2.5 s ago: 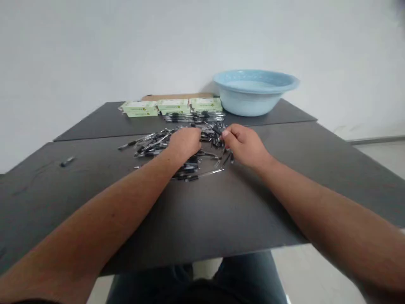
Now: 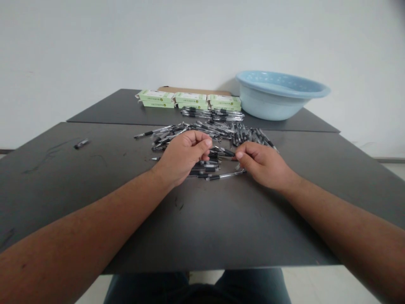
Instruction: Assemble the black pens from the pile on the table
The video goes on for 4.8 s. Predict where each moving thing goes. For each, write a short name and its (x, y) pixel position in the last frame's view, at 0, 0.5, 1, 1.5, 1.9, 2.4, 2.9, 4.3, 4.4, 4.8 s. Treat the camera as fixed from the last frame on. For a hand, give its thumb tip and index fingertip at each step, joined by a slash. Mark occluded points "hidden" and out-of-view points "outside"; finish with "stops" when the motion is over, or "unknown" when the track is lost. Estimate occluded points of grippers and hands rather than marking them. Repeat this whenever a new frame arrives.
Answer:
left hand: (215, 142)/(210, 143) (216, 143)/(212, 145) (219, 150)/(217, 151) (220, 151)/(217, 151) (219, 150)/(215, 155) (219, 150)/(215, 155) (219, 150)/(216, 153) (221, 156)/(219, 155) (220, 152)/(218, 152) (219, 152)/(216, 152)
right hand: (236, 154)/(240, 162) (237, 154)/(240, 162) (235, 156)/(236, 162) (235, 161)/(236, 162) (236, 161)/(236, 161) (239, 157)/(236, 157) (238, 158)/(237, 154) (236, 158)/(238, 161) (236, 160)/(234, 154) (239, 156)/(236, 152)

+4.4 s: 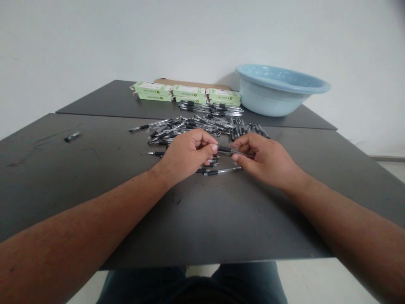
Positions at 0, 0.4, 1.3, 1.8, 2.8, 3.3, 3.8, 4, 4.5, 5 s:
right hand: (235, 156)/(233, 150) (237, 152)/(235, 148) (235, 154)/(234, 155) (236, 153)/(234, 157) (236, 153)/(236, 159) (235, 154)/(234, 154) (236, 153)/(236, 157) (235, 155)/(235, 155) (235, 154)/(234, 156) (234, 154)/(235, 160)

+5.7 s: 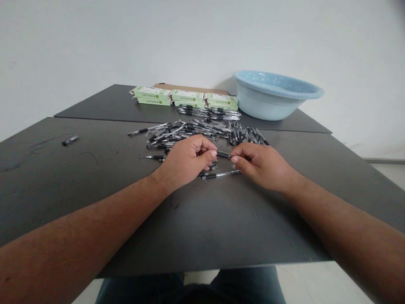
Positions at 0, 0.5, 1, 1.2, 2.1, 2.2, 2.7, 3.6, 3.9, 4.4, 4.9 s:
black gel pen with clear barrel: (226, 155) (245, 130) (238, 140) (236, 145) (227, 148) (227, 148) (228, 149) (229, 149) (230, 149) (232, 149) (235, 143)
left hand: (217, 153)/(214, 154) (197, 138)/(199, 129) (201, 150)/(204, 145) (207, 161)/(214, 151) (207, 162)/(209, 159) (207, 162)/(209, 159) (207, 163)/(209, 159) (207, 162)/(208, 159) (207, 162)/(208, 159) (213, 157)/(218, 149) (212, 153)/(216, 150)
right hand: (233, 159)/(232, 161) (246, 134)/(247, 137) (240, 146)/(238, 143) (235, 151)/(230, 146) (225, 157)/(222, 154) (225, 158)/(221, 153) (227, 157)/(224, 154) (231, 157)/(224, 153) (233, 158)/(225, 153) (228, 161)/(224, 155) (234, 149)/(230, 147)

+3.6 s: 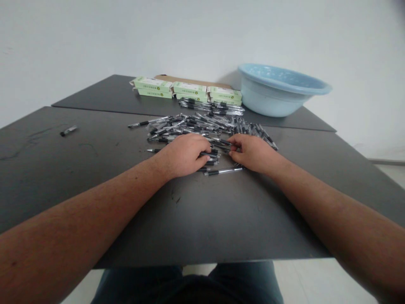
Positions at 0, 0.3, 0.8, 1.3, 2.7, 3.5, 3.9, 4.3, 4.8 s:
black gel pen with clear barrel: (232, 144) (232, 144) (235, 144) (239, 138) (243, 148) (246, 146) (243, 151) (242, 154) (240, 153)
thin pen ink refill: hidden hidden (219, 146) (225, 149) (228, 151) (229, 150) (227, 154) (227, 155) (224, 153)
left hand: (208, 157)/(210, 154) (209, 157)/(210, 154) (215, 152)/(221, 143) (214, 147)/(218, 145) (226, 154)/(227, 153) (228, 153)/(228, 149) (226, 155)/(227, 155) (228, 159)/(227, 160) (226, 154)/(226, 152)
right hand: (233, 153)/(226, 148) (235, 154)/(227, 148) (230, 156)/(226, 150) (237, 144)/(233, 142) (233, 153)/(244, 163) (238, 153)/(239, 160) (235, 157)/(241, 163) (231, 159)/(240, 164) (234, 157)/(234, 161)

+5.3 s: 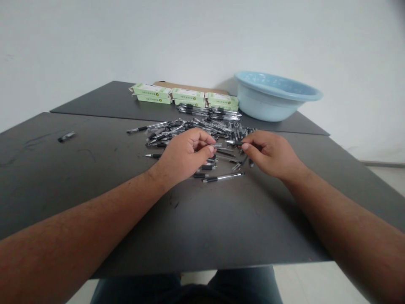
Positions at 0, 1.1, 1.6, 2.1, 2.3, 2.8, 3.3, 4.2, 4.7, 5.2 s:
black gel pen with clear barrel: (240, 144) (234, 149) (233, 153) (232, 153) (232, 153) (232, 154) (231, 154) (228, 152) stops
left hand: (214, 149)/(213, 145) (215, 152)/(214, 148) (218, 156)/(217, 151) (217, 155)/(217, 152) (217, 156)/(217, 153) (216, 156)/(217, 153) (216, 155)/(217, 152) (215, 151)/(214, 147) (213, 151)/(214, 149) (214, 151)/(215, 150)
right hand: (244, 146)/(243, 150) (240, 152)/(238, 154) (237, 155)/(234, 155) (236, 155)/(234, 156) (236, 155)/(234, 156) (236, 156)/(233, 157) (235, 156)/(232, 157) (237, 154)/(233, 156) (234, 155)/(231, 158) (233, 157)/(230, 155)

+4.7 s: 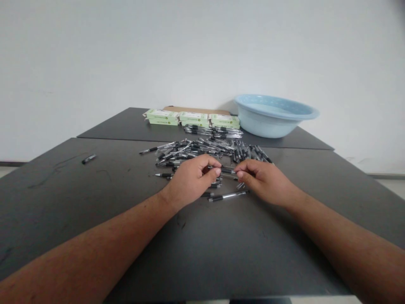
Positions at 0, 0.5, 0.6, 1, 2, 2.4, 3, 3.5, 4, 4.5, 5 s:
black gel pen with clear barrel: (231, 171) (232, 172) (231, 172) (230, 173) (199, 130) hidden hidden hidden hidden hidden hidden
right hand: (239, 173)/(236, 176) (238, 175)/(235, 173) (238, 174)/(236, 176) (237, 176)/(236, 178) (201, 134)/(202, 129) (210, 127)/(208, 127) (250, 156)/(246, 155) (253, 162)/(247, 161) (246, 168)/(241, 166) (243, 170)/(239, 168) (229, 186)/(224, 184)

